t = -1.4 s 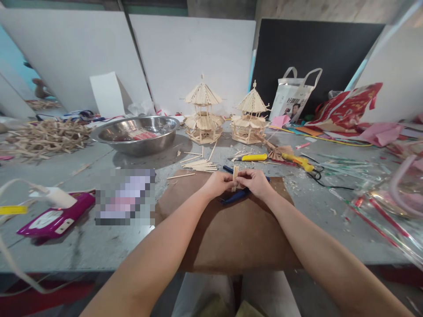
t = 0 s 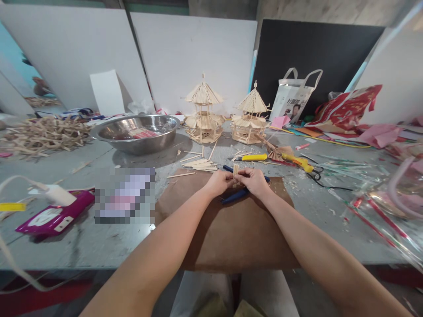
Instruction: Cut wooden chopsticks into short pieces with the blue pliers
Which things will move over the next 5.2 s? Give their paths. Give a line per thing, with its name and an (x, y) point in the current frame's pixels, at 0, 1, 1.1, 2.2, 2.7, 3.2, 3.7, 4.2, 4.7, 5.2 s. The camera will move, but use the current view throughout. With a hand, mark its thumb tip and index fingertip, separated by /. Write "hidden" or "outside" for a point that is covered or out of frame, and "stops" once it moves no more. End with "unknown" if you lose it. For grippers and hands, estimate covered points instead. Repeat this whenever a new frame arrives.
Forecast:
blue pliers: (239, 192) (239, 192) (239, 192) (249, 177) (257, 161) (257, 147) (259, 150) (247, 167) (244, 172) (245, 173)
small bunch of short wooden sticks: (236, 174) (238, 179) (239, 179) (224, 166) (219, 160) (226, 168) (234, 178) (227, 184) stops
left hand: (238, 180)/(233, 186) (243, 186)/(243, 189) (243, 182)/(244, 187) (230, 169)/(229, 169) (225, 162)/(224, 163) (231, 172)/(231, 172) (238, 181)/(239, 184) (228, 190)/(230, 193) (227, 189)/(228, 192) (226, 188)/(227, 191)
right hand: (235, 177)/(234, 176) (237, 173)/(240, 177) (237, 172)/(240, 177) (249, 181)/(254, 188) (262, 172)/(258, 172) (261, 162)/(265, 154) (253, 174)/(246, 169) (257, 186)/(244, 166) (258, 190)/(241, 172) (260, 190)/(241, 177)

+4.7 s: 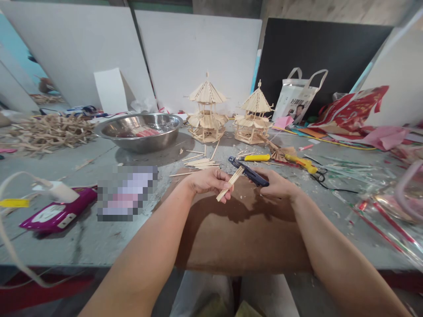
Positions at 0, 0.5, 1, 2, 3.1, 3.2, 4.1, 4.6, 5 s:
blue pliers: (249, 172) (249, 173) (257, 158) (246, 166) stops
small bunch of short wooden sticks: (229, 184) (228, 184) (223, 174) (229, 168) (229, 168) (230, 167) (227, 169) stops
short wooden stick: hidden hidden (232, 161) hidden (227, 199) stops
left hand: (230, 188)/(232, 191) (229, 188)/(230, 191) (226, 179)/(225, 181) (234, 166)/(233, 173) (233, 166)/(232, 174) (234, 166)/(233, 175) (234, 168)/(234, 169) stops
right hand: (261, 190)/(244, 172) (263, 190)/(244, 177) (264, 176)/(257, 166) (256, 182)/(249, 166) (251, 179)/(252, 174) (252, 178)/(252, 175) (254, 180)/(251, 167) stops

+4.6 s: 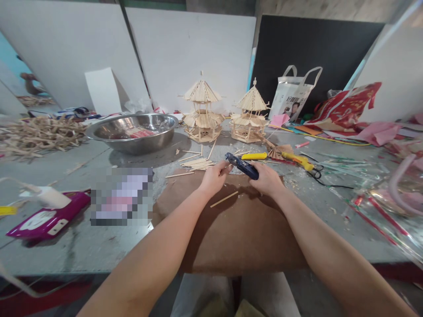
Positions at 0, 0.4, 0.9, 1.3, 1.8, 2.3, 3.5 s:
blue pliers: (243, 166) (243, 166) (243, 166) (243, 166) (243, 166) (252, 158) (254, 169)
left hand: (231, 168)/(233, 170) (231, 168)/(233, 169) (231, 168)/(234, 171) (231, 168)/(234, 174) (231, 167)/(233, 173) (231, 169)/(231, 173) (209, 173)/(209, 171)
right hand: (251, 179)/(248, 166) (251, 178)/(248, 167) (251, 179)/(247, 166) (252, 179)/(247, 170) (250, 178)/(249, 173) (257, 172)/(258, 163) (251, 175)/(255, 167)

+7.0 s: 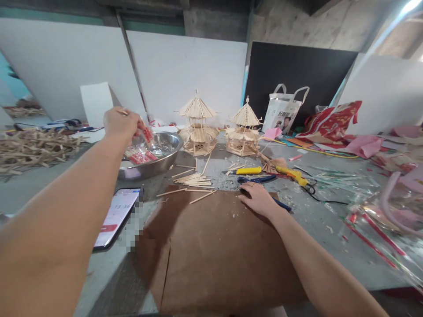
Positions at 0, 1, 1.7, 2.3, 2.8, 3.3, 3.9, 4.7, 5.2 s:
pile of cut wooden sticks: (195, 180) (195, 180) (195, 183) (190, 179) stops
bundle of red-wrapped chopsticks: (142, 129) (252, 182) (247, 186) (246, 189) stops
left hand: (140, 119)/(138, 119) (230, 222)/(250, 210) (210, 188)/(206, 177) (192, 180)/(192, 178) (189, 173)/(186, 171) unknown
right hand: (240, 196)/(239, 188) (244, 185)/(243, 185) (240, 190)/(239, 188) stops

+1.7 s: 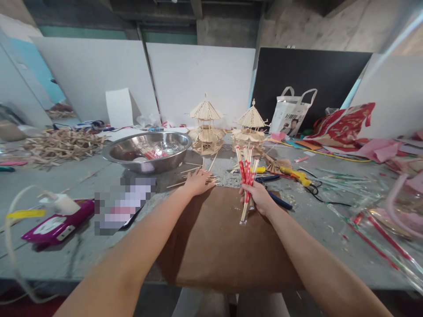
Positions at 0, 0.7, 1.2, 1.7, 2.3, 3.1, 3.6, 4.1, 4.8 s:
pile of cut wooden sticks: (201, 178) (197, 174) (193, 172) (194, 173) (195, 173) (196, 173) (195, 173) (194, 173) (192, 173)
left hand: (214, 183)/(212, 174) (199, 176)/(198, 174) (196, 169)/(194, 167) unknown

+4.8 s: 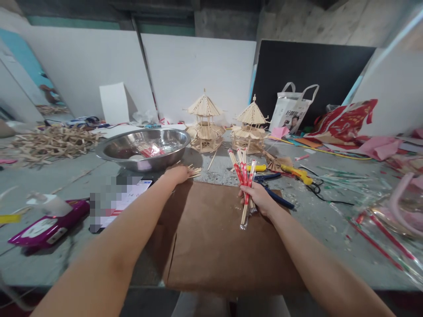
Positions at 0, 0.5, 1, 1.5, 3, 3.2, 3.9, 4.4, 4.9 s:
pile of cut wooden sticks: (190, 172) (182, 176) stops
bundle of red-wrapped chopsticks: (246, 185) (247, 187) (237, 201) (219, 214) stops
pair of wooden chopsticks: hidden hidden (247, 196) (250, 186) (254, 177) (259, 177) (269, 178) (272, 182) (264, 208)
red and clear chopstick wrapper: hidden hidden (248, 201) (245, 191) (247, 181) (249, 184) (242, 181) (213, 166) (236, 172)
left hand: (194, 172)/(189, 172) (236, 179)/(233, 184) (232, 181)/(231, 186) (233, 185)/(232, 184) (241, 188)/(238, 196) (241, 190)/(237, 197) (229, 183)/(228, 191) (205, 170)/(207, 174) (231, 178)/(233, 183)
right hand: (240, 186)/(240, 187) (239, 184)/(237, 186) (238, 186)/(237, 192) (249, 177)/(242, 183) (252, 176)/(246, 180) (265, 171)/(260, 174) (286, 170)/(282, 173) (290, 172)/(286, 173) (248, 180)/(242, 182)

